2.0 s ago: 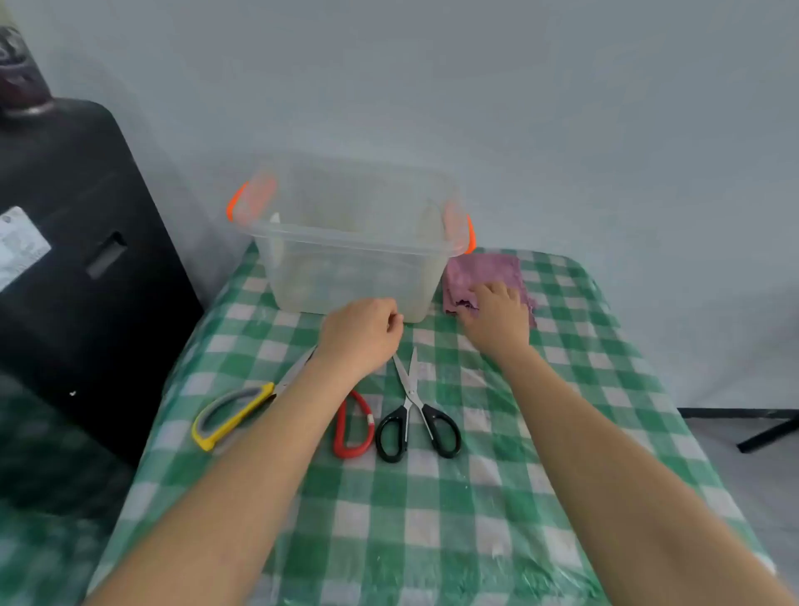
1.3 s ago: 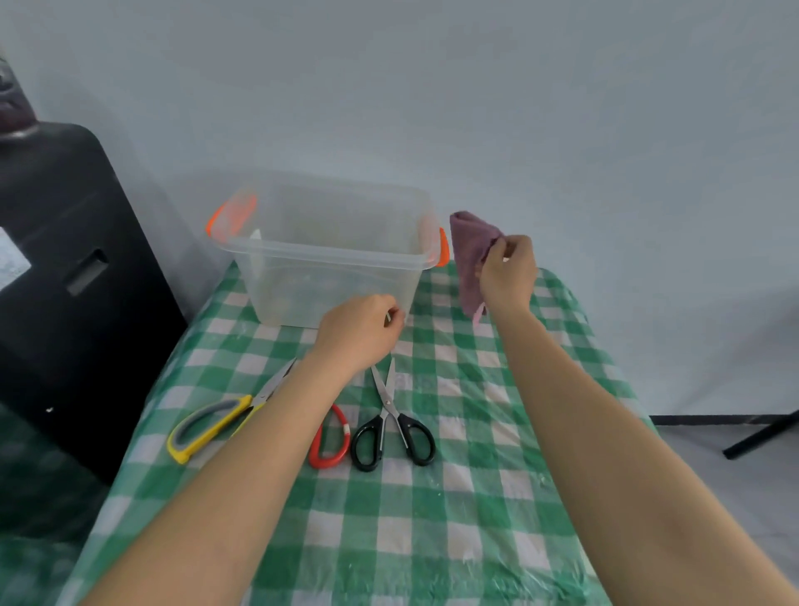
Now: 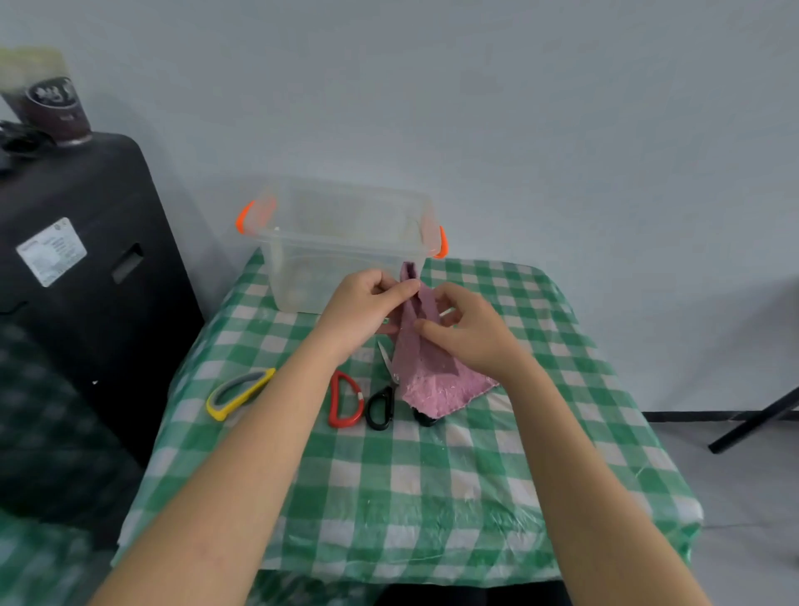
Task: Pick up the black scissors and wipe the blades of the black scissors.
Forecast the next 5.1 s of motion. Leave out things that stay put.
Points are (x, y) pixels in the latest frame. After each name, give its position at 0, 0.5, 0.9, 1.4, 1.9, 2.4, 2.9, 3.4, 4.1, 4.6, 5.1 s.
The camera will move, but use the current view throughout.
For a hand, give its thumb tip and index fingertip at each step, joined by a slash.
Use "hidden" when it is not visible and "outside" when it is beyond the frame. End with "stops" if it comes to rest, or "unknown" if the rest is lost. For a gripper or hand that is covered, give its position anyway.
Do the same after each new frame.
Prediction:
purple cloth: (431, 365) (448, 301) (437, 359) (441, 356) (457, 352) (502, 353) (472, 358) (459, 362) (459, 365) (460, 368) (471, 335)
black-handled scissors: (395, 385) (395, 385) (395, 385) (395, 385) (395, 385) (395, 385) (395, 385) (410, 353) (409, 327) (406, 324) (394, 321)
left hand: (417, 281)/(404, 297) (401, 232)/(403, 246) (439, 288)/(435, 302) (417, 328)/(408, 316) (408, 289)/(409, 282) (396, 336)/(388, 339) (392, 377)/(381, 377) (403, 338)/(400, 366) (417, 326)/(414, 341) (415, 327)/(407, 341) (404, 323)/(394, 337)
right hand: (413, 319)/(421, 316) (489, 241)/(482, 234) (439, 313)/(408, 289) (430, 300)/(434, 319) (441, 297)/(434, 304) (445, 321)/(442, 322) (425, 395)/(425, 393) (438, 363)/(446, 362) (440, 352)/(448, 349) (440, 351)/(446, 351) (498, 268)/(478, 281)

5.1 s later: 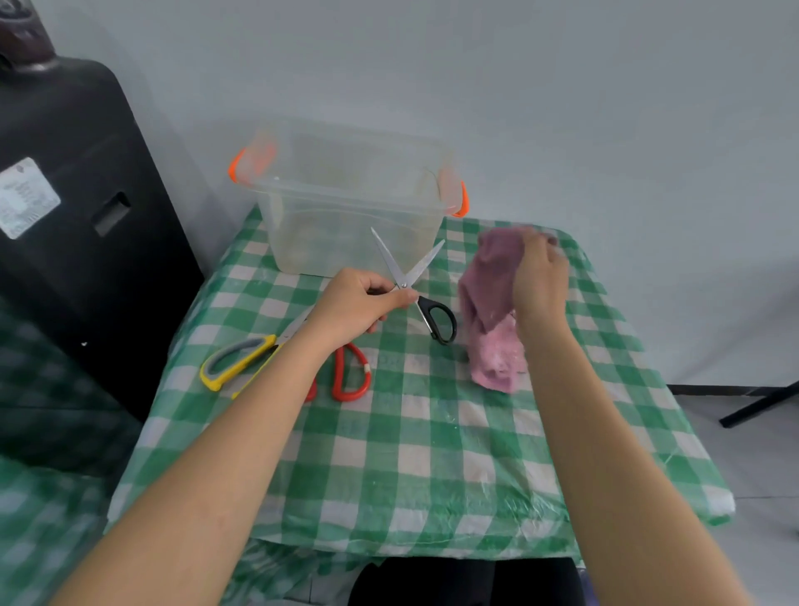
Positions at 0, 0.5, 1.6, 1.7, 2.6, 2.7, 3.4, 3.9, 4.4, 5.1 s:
purple cloth: (493, 306) (463, 315) (460, 326) stops
left hand: (418, 290)/(406, 305) (416, 291)/(404, 309) (420, 295)/(409, 313) (420, 295)/(408, 314) (416, 299)/(406, 317) (414, 299)/(409, 314) (419, 301)/(413, 318) stops
right hand: (529, 230)/(505, 245) (471, 293)/(473, 247) (429, 288)/(429, 299) (421, 295)/(424, 296) (423, 297)/(423, 294) (432, 286)/(436, 290) (417, 289)/(419, 288) (414, 290)/(427, 283) (420, 295)/(431, 295) (417, 289)/(430, 290)

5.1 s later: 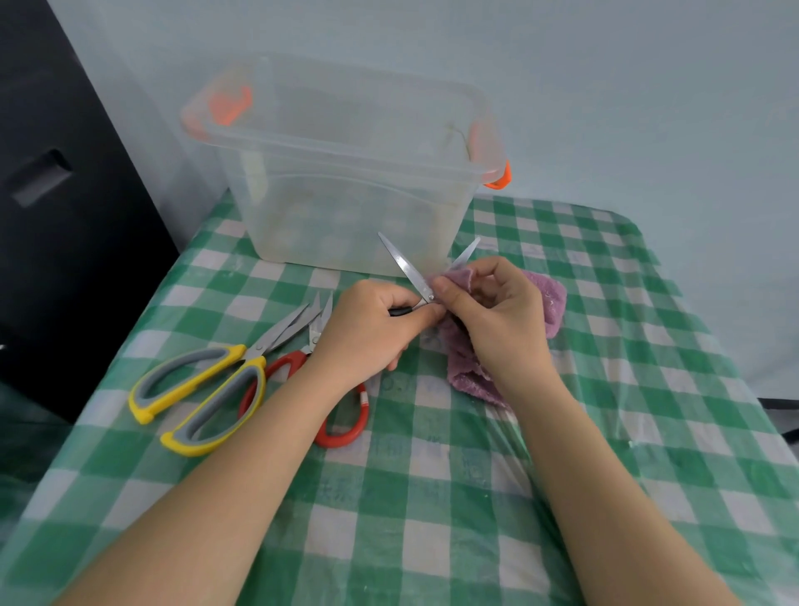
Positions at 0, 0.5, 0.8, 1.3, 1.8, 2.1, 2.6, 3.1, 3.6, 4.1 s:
right hand: (437, 285)/(455, 286) (433, 284)/(462, 292) (443, 289)/(464, 296) (439, 286)/(460, 291) (435, 284)/(453, 289) (446, 291)/(467, 296) (440, 286)/(451, 287) (449, 290)/(463, 294) (441, 288)/(457, 295) (482, 288)/(489, 290)

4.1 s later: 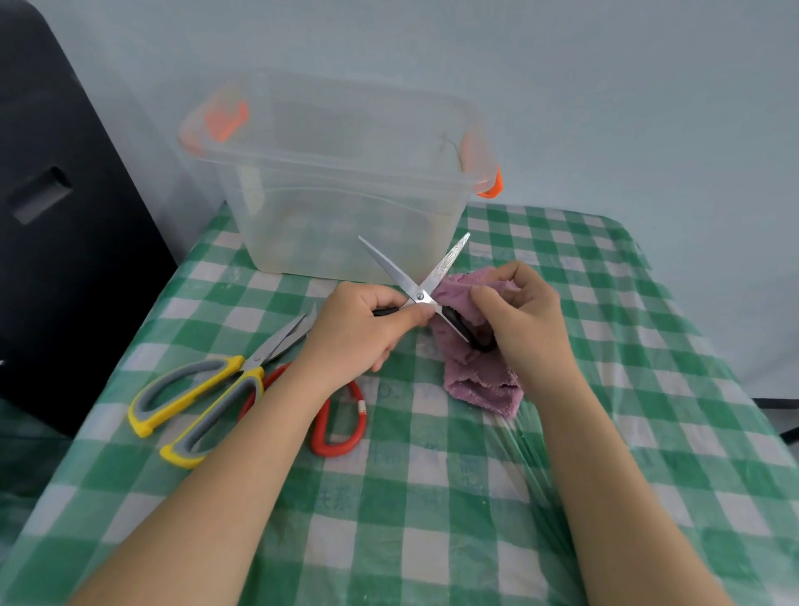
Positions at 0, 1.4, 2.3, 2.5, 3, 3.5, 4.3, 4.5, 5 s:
black-handled scissors: (421, 296) (425, 303) (430, 305) stops
right hand: (476, 294)/(483, 296) (437, 296)/(437, 291) (434, 287)/(430, 301) (440, 294)/(428, 298) (436, 293)/(430, 300) (435, 289)/(430, 299) (437, 297)/(428, 299) (435, 304)/(427, 305) (435, 297)/(425, 300)

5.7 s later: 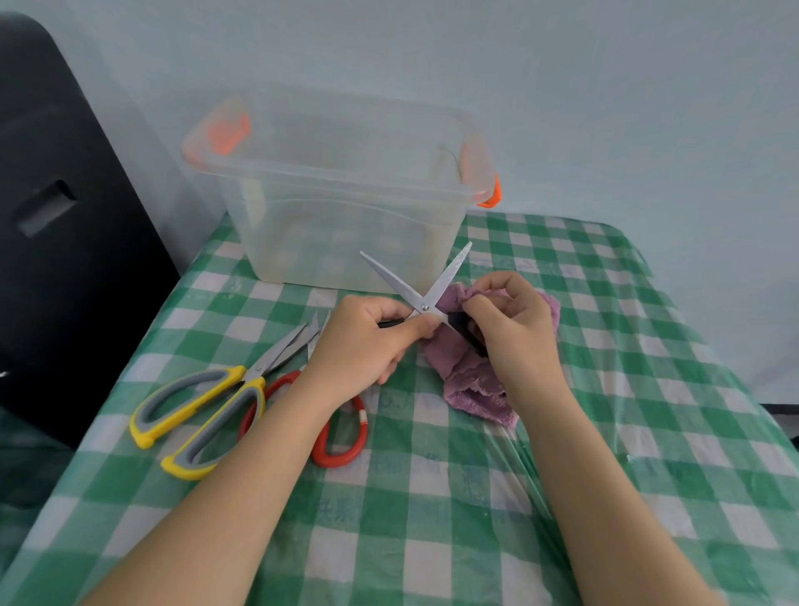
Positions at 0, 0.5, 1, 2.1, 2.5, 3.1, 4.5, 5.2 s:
right hand: (468, 303)/(472, 300) (462, 295)/(467, 302) (450, 292)/(445, 285) (440, 292)/(460, 295) (445, 285)/(437, 311) (448, 287)/(442, 318) (444, 300)/(434, 315) (440, 291)/(432, 318)

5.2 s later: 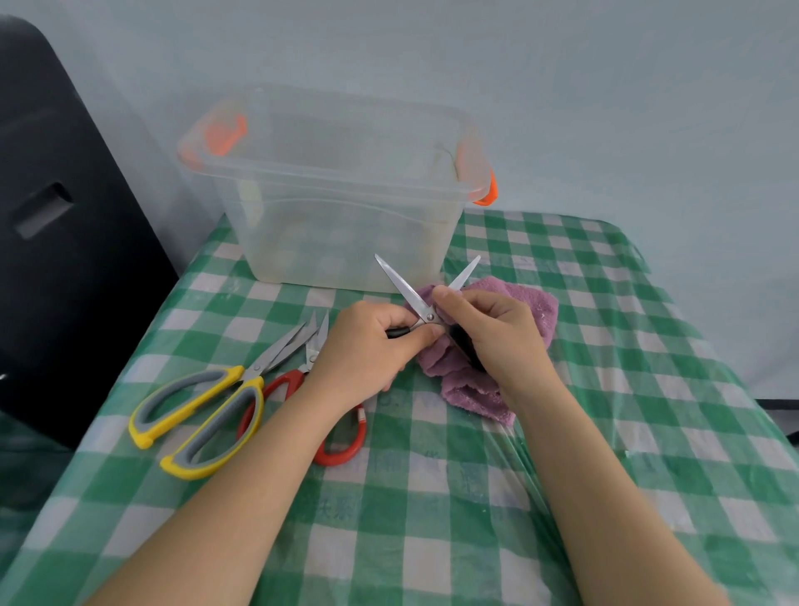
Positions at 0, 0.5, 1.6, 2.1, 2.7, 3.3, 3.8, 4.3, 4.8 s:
black-handled scissors: (429, 317) (426, 315) (428, 318) (429, 317) (420, 312) (419, 307) (413, 301) (391, 284) (396, 286)
left hand: (439, 323)/(436, 343) (438, 322)/(432, 340) (439, 323)/(435, 343) (438, 325)/(437, 340) (433, 317)/(427, 335) (431, 313)/(424, 335) (426, 307)/(418, 330) (400, 288)/(401, 311) (405, 290)/(403, 314)
right hand: (437, 289)/(429, 316) (441, 298)/(431, 312) (443, 298)/(430, 323) (442, 290)/(433, 322) (453, 302)/(451, 292) (438, 297)/(445, 287) (494, 291)/(498, 267) (521, 300)/(495, 268) (491, 267)/(477, 279)

